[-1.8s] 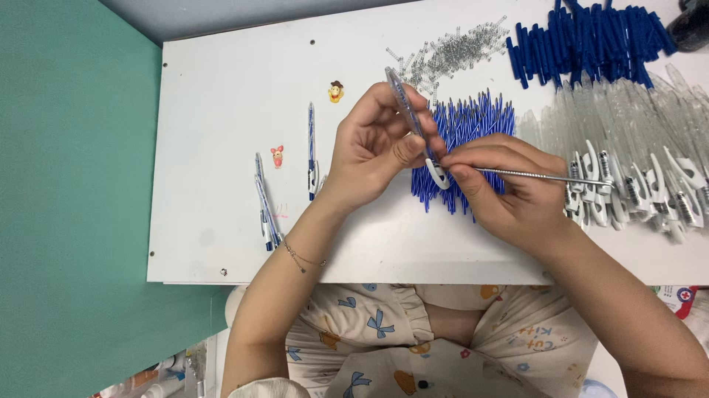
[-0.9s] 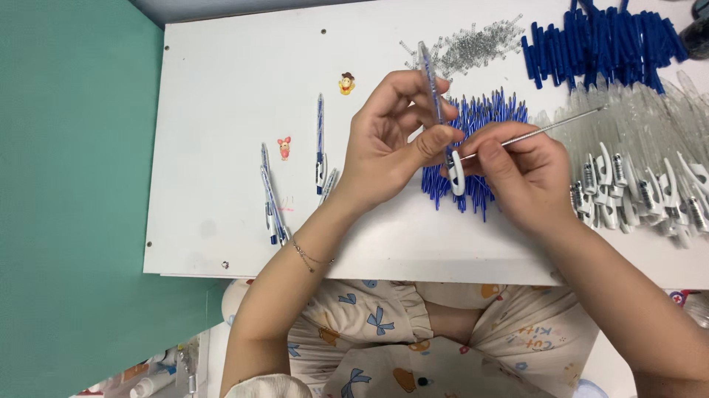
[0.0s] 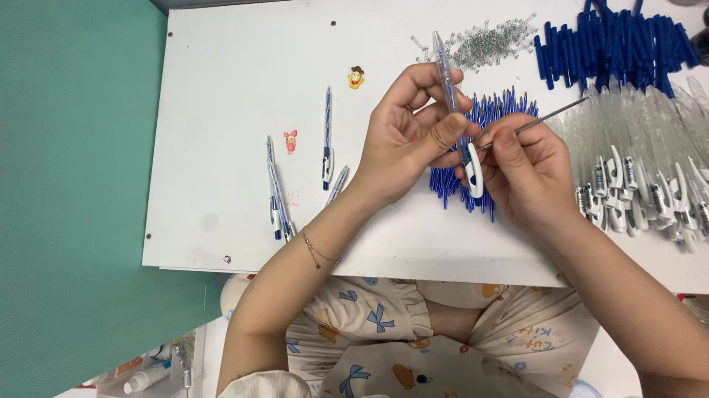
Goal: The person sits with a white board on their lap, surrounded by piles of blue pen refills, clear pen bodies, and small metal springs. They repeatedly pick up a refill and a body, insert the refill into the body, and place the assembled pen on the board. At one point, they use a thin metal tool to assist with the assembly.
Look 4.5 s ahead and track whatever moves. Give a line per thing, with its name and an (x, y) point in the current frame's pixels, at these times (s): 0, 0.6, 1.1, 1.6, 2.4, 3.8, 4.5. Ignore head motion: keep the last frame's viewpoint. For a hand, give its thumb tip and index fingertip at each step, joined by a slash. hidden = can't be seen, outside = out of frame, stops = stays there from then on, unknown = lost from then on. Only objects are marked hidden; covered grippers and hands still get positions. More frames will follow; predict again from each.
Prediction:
thin metal tool: (534, 123) (534, 124) (537, 124) (544, 126) (534, 184) (546, 164) (620, 37)
clear pen body with white clip: (458, 115) (455, 115) (457, 113) (455, 116) (423, 93) (344, 71) (380, 77)
clear pen with blue refill: (274, 198) (274, 198) (274, 198) (274, 198) (274, 198) (268, 185) (284, 186)
dark blue pen plunger: hidden hidden hidden hidden hidden (465, 131) (613, 12)
left hand: (463, 117)/(458, 79) (460, 121)/(454, 79) (463, 118)/(455, 79) (461, 120)/(456, 82) (433, 98)/(418, 71) (368, 64)/(362, 34) (411, 61)/(408, 68)
right hand: (500, 134)/(483, 148) (500, 136)/(483, 146) (504, 134)/(486, 145) (499, 140)/(485, 147) (470, 152)/(461, 130) (478, 148)/(468, 141) (625, 38)/(636, 49)

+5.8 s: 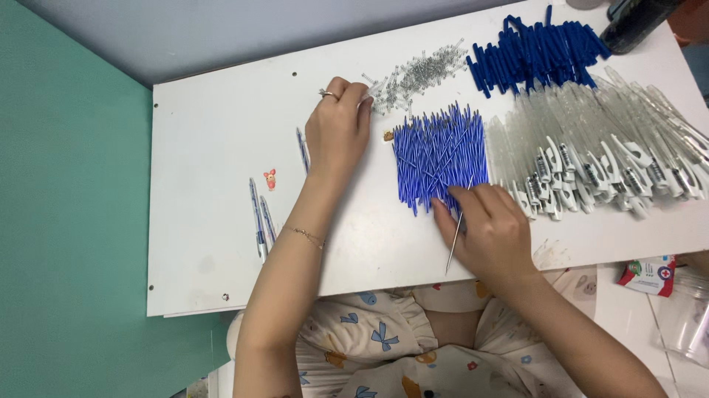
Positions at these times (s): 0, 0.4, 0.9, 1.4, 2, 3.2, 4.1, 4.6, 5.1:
thin metal tool: (458, 230) (478, 224) (671, 285) outside (677, 89) (458, 136) (439, 177) (488, 153) (471, 150)
clear pen body with white clip: (343, 116) (369, 119) (519, 128) (697, 140) hidden hidden hidden hidden hidden
clear pen body with white clip: (305, 160) (305, 160) (307, 161) (309, 161) (371, 146) (374, 133) (342, 115) (363, 130) (370, 130)
left hand: (366, 102)/(365, 96) (401, 123)/(413, 94) (372, 130)/(373, 115) (301, 146)/(302, 129) (358, 110)/(345, 92) (376, 120)/(351, 95) (343, 108)/(310, 94) (369, 123)/(337, 106) (377, 125)/(348, 109)
right hand: (437, 200)/(446, 194) (448, 195)/(460, 160) (694, 199)/(702, 210) (693, 55)/(681, 72) (622, 42)/(605, 26) (403, 139)/(392, 144) (397, 160)/(390, 138) (420, 150)/(413, 149) (406, 151)/(398, 145)

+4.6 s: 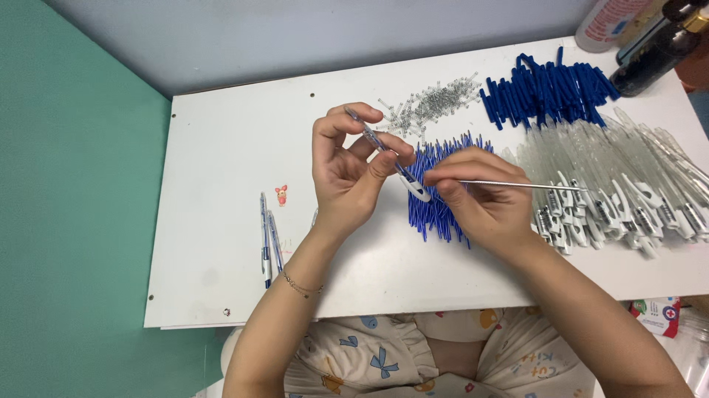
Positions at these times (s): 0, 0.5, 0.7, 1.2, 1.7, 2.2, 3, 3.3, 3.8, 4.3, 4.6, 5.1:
thin metal tool: (507, 185) (490, 181) (488, 178) (465, 203) (467, 212) (487, 199) (491, 190) (476, 201) (497, 211) (464, 247) (475, 256) (645, 49)
clear pen body with white clip: (388, 155) (394, 155) (393, 154) (370, 141) (353, 134) (340, 128) (278, 113) (313, 122) (332, 131) (344, 136) (354, 139) (365, 109)
blue pen refill: hidden hidden hidden hidden hidden (365, 147) (381, 159) (399, 166) (412, 150) (455, 195) hidden hidden
dark blue pen plunger: hidden hidden hidden hidden (421, 170) (410, 181) (429, 150) (411, 170) (433, 162) (462, 200) (521, 148) (619, 63)
left hand: (391, 148)/(362, 130) (399, 150)/(372, 133) (401, 147)/(377, 131) (370, 132)/(340, 116) (350, 121)/(315, 112) (332, 119)/(305, 107) (261, 101)/(235, 92) (302, 112)/(286, 103) (411, 157)/(407, 132) (381, 125)/(377, 121) (394, 125)/(391, 121) (383, 124)/(384, 108)
right hand: (439, 177)/(432, 175) (425, 177)/(418, 171) (423, 168)/(417, 166) (420, 180)/(405, 177) (418, 170)/(417, 170) (419, 185)/(418, 214) (435, 162)/(427, 152) (420, 181)/(416, 171) (445, 170)/(442, 167) (460, 203)/(460, 200) (465, 206)/(463, 200) (646, 73)/(642, 90)

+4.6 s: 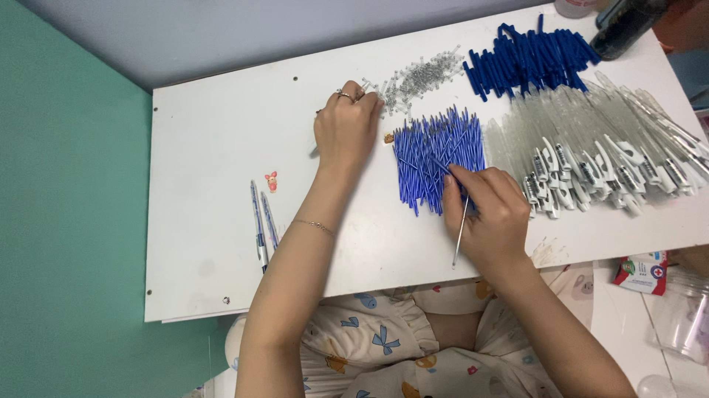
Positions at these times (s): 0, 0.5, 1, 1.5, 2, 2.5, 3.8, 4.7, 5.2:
thin metal tool: (462, 224) (619, 9) (620, 5) (544, 248) (689, 218) (674, 192) (475, 73) (477, 79) (470, 81)
clear pen body with white clip: (338, 119) (347, 88) (344, 89) (518, 163) (704, 155) hidden hidden hidden hidden
clear pen body with white clip: (309, 217) (309, 217) (309, 217) (309, 217) (304, 217) (300, 217) (398, 83) stops
dark blue pen plunger: (503, 116) (594, 26) hidden hidden hidden hidden hidden hidden hidden
left hand: (376, 102)/(374, 99) (366, 103)/(366, 86) (350, 110)/(365, 79) (510, 165)/(508, 165) (310, 234)/(299, 211) (294, 233)/(292, 214) (417, 127)/(401, 81) (415, 125)/(401, 77) (416, 123)/(401, 65)
right hand: (450, 177)/(448, 170) (620, 33)/(617, 51) (592, 37)/(611, 39) (506, 191)/(524, 157) (690, 148)/(688, 147) (672, 131)/(662, 122) (439, 92)/(433, 99) (433, 100)/(429, 102) (436, 94)/(428, 105)

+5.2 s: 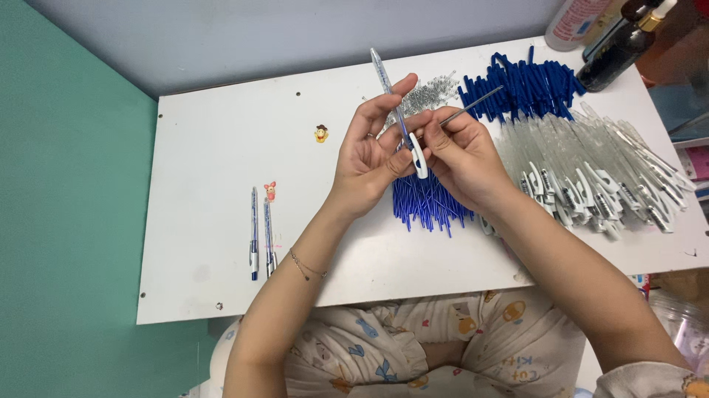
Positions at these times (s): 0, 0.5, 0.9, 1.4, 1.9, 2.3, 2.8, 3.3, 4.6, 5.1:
thin metal tool: (465, 108) (479, 116) (450, 165) (448, 181) (438, 182) (442, 175) hidden hidden (438, 242) (468, 263)
clear pen body with white clip: (399, 113) (369, 102) (350, 95) (346, 105) (220, 83) (307, 102) (311, 102) (361, 108) (347, 120) (471, 183)
blue pen refill: hidden hidden hidden hidden (344, 128) (352, 109) (347, 102) (396, 126) hidden hidden
dark blue pen plunger: hidden hidden hidden (401, 148) (387, 148) (391, 139) hidden hidden hidden hidden
left hand: (412, 148)/(400, 92) (392, 134)/(367, 89) (379, 123)/(353, 84) (383, 128)/(355, 96) (267, 97)/(222, 80) (333, 100)/(330, 73) (326, 94)/(329, 88) (383, 116)/(385, 113) (369, 125)/(365, 117) (462, 200)/(495, 170)
right hand: (433, 119)/(425, 129) (444, 109)/(424, 112) (399, 152)/(395, 145) (401, 155)/(401, 148) (399, 158)/(399, 152) (402, 151)/(401, 145) (494, 111)/(489, 109) (478, 102)/(498, 88) (415, 211)/(429, 222) (439, 226)/(441, 205)

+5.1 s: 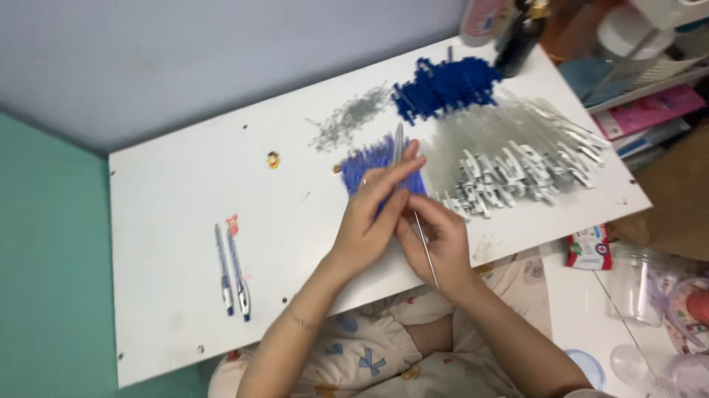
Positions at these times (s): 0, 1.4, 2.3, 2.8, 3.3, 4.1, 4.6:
thin metal tool: (425, 245) (429, 95) (391, 107) (393, 111) (393, 111) (411, 111) (382, 168)
clear pen body with white clip: (239, 274) (288, 97) (312, 118) (313, 122) (306, 120) (282, 121) (234, 121)
left hand: (404, 189)/(425, 157) (344, 145)/(291, 80) (360, 170)/(327, 107) (363, 173)/(329, 110) (358, 171)/(322, 107) (332, 155)/(292, 109) (271, 141)/(244, 115)
right hand: (394, 218)/(391, 198) (365, 85)/(355, 94) (369, 120)/(366, 134) (367, 127)/(365, 137) (368, 125)/(367, 135) (386, 107)/(371, 101) (337, 170)/(328, 170)

